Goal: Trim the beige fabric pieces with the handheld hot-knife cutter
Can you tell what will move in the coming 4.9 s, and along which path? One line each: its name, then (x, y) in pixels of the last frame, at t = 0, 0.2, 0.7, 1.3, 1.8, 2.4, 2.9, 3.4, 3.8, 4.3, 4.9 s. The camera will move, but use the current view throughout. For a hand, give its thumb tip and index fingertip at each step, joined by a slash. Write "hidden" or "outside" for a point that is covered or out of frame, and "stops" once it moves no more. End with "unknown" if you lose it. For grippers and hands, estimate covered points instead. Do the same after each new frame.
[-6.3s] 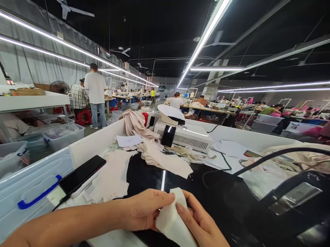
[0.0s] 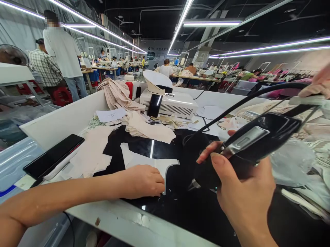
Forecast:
black handheld hot-knife cutter: hidden (248, 167) (235, 171) (228, 167) (228, 166) (226, 167) (226, 167) (225, 168) stops
left hand: (161, 193)/(156, 192) (158, 187)/(155, 193) (161, 189)/(159, 194) (165, 187)/(163, 191) (164, 188)/(160, 188) (166, 187)/(161, 187) (161, 184)/(162, 190) (158, 184)/(161, 187) (159, 184)/(157, 187) (159, 184)/(156, 187) (156, 185)/(157, 189)

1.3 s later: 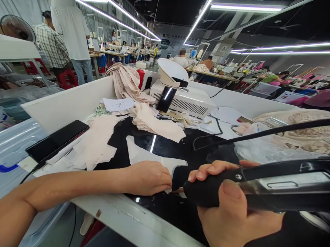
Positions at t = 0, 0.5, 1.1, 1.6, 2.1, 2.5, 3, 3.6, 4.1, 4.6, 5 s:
pale beige fabric piece: (156, 160) (156, 160) (156, 159) (156, 160) (153, 159) (152, 159) (152, 160) (150, 160) stops
black handheld hot-knife cutter: (271, 187) (269, 185) (270, 186) (269, 186) (263, 186) (260, 185) (262, 185) (263, 185) (268, 183) stops
left hand: (170, 187)/(167, 190) (168, 187)/(164, 186) (170, 186)/(165, 186) (165, 183)/(166, 189) (163, 183)/(166, 186) (164, 183)/(161, 185) (164, 183)/(160, 185) (161, 184)/(161, 187) (161, 184)/(163, 187) (162, 185)/(163, 187) (163, 186)/(164, 187)
right hand: (216, 166)/(241, 162) (214, 164)/(245, 161) (217, 165)/(246, 161) (215, 165)/(245, 161) (211, 165)/(238, 160) (214, 163)/(239, 160) (213, 163)/(241, 160) (215, 164)/(242, 159) (222, 161)/(246, 159) (217, 161)/(242, 161) (219, 162)/(241, 159)

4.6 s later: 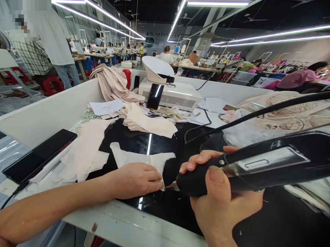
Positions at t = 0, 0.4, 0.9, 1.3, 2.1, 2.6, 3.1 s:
pale beige fabric piece: (144, 161) (144, 160) (145, 159) (152, 182) (142, 193) stops
black handheld hot-knife cutter: (252, 167) (254, 167) (252, 170) (297, 186) (251, 144) (255, 145) (260, 148)
left hand: (158, 184)/(160, 186) (160, 185)/(161, 185) (154, 179)/(163, 184) (145, 193)/(158, 207) (169, 180)/(173, 178) (169, 181)/(169, 179) (168, 180)/(168, 179)
right hand: (203, 155)/(226, 150) (205, 155)/(226, 149) (202, 157)/(220, 151) (214, 167)/(247, 162) (210, 137)/(225, 141) (212, 139)/(224, 142) (215, 140)/(232, 143)

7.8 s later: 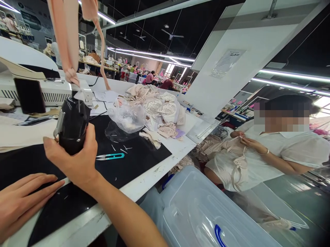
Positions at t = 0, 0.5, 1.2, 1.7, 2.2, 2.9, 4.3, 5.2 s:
pale beige fabric piece: hidden hidden (19, 233) (24, 231) (25, 229) (32, 226) (28, 228) (29, 229)
black handheld hot-knife cutter: (73, 125) (73, 124) (96, 122) (92, 122) (91, 123) (86, 120) (88, 121) (89, 125)
right hand: (31, 129)/(70, 134) (27, 130)/(68, 133) (65, 130)/(86, 126) (63, 128)/(83, 125) (62, 129)/(81, 125) (55, 125)/(80, 120) (56, 129)/(81, 121) (57, 133)/(83, 123)

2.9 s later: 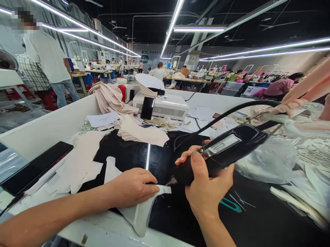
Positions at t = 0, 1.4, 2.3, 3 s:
black handheld hot-knife cutter: (223, 151) (228, 154) (234, 161) (230, 163)
left hand: (156, 193)/(157, 191) (157, 192)/(157, 192) (155, 192)/(157, 192) (150, 187)/(157, 187)
right hand: (190, 145)/(204, 145) (191, 149)/(205, 146) (194, 155)/(212, 151) (191, 156)/(210, 153)

